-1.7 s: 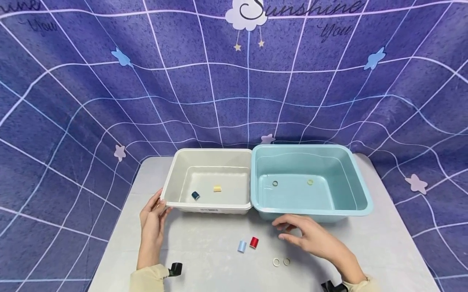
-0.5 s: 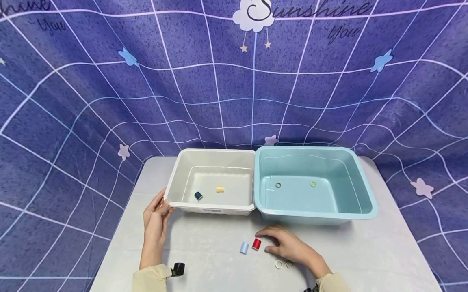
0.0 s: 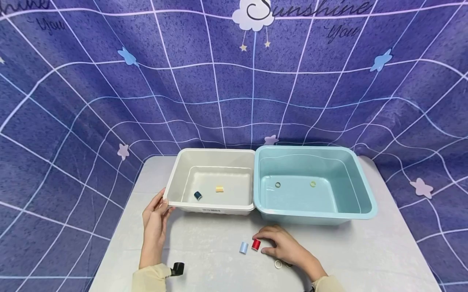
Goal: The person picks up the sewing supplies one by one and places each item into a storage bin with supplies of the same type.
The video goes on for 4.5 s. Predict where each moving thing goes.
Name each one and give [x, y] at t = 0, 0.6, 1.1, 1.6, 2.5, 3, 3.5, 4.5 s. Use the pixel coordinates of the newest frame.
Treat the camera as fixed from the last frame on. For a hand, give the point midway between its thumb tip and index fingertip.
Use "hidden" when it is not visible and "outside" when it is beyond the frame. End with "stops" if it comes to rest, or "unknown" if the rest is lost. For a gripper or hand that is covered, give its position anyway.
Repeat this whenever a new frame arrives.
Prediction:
red thread spool: [256, 244] [258, 246] [257, 245] [257, 244] [245, 238] [236, 223] [227, 190] [210, 157]
right hand: [253, 244] [255, 244] [254, 243] [255, 242] [244, 239] [232, 223] [223, 191] [207, 156]

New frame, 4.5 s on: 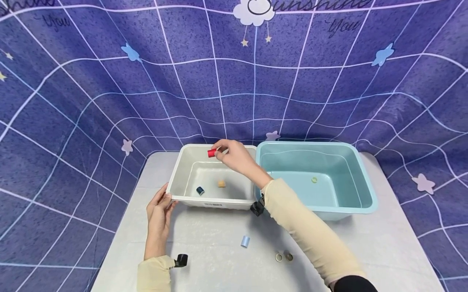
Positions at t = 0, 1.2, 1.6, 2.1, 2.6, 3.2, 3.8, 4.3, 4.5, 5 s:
red thread spool: [212, 152] [223, 161] [222, 167] [221, 172] [218, 174] [219, 179] stops
right hand: [209, 152] [220, 161] [224, 166] [221, 168] [216, 169] [215, 167] [212, 161] [207, 157] [205, 153] [211, 162]

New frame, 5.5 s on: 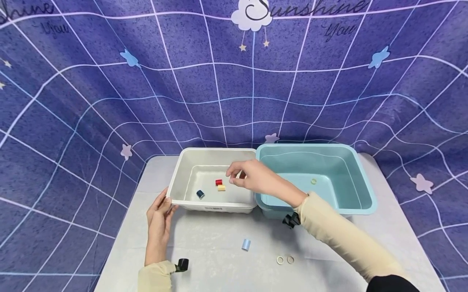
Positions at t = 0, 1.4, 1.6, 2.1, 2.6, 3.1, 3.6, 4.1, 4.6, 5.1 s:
metal thimble ring: [290, 260] [290, 260] [290, 260] [290, 260] [290, 260] [291, 259] [292, 258] [300, 246] [308, 233] [314, 217]
right hand: [224, 180] [256, 234] [262, 241] [277, 248] [281, 256] [283, 259] [284, 258] [292, 248] [303, 237] [309, 220]

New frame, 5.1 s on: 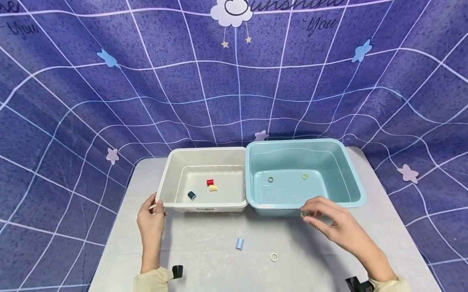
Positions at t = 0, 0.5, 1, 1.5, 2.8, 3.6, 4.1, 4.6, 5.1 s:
metal thimble ring: [303, 214] [312, 183] [303, 158] [289, 158] [281, 176] stops
right hand: [299, 217] [309, 186] [298, 160] [282, 162] [276, 180] [279, 177] [276, 179] [268, 183] [262, 202]

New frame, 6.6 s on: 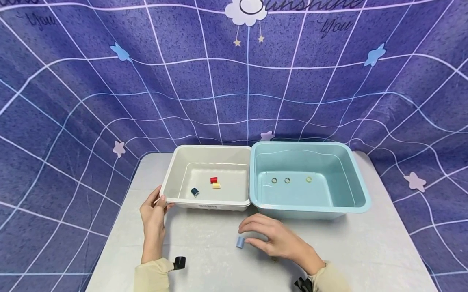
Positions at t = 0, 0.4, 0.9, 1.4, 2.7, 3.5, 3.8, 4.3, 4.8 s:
light blue thread spool: [240, 242] [240, 242] [239, 246] [240, 248] [218, 223] [211, 189] [207, 179] [199, 170] [209, 168]
right hand: [237, 238] [231, 242] [230, 249] [234, 248] [211, 223] [204, 190] [200, 181] [197, 173] [206, 168]

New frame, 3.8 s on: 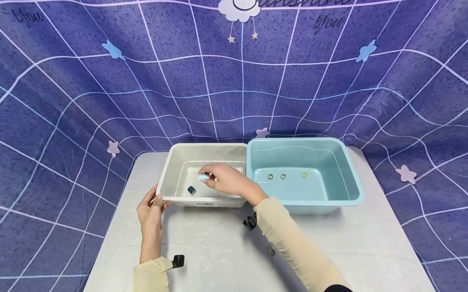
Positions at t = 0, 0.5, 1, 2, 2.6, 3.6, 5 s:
light blue thread spool: [203, 177] [195, 168] [205, 165] [217, 176] stops
right hand: [196, 179] [193, 171] [202, 166] [211, 171] [213, 168] [203, 169] [225, 205]

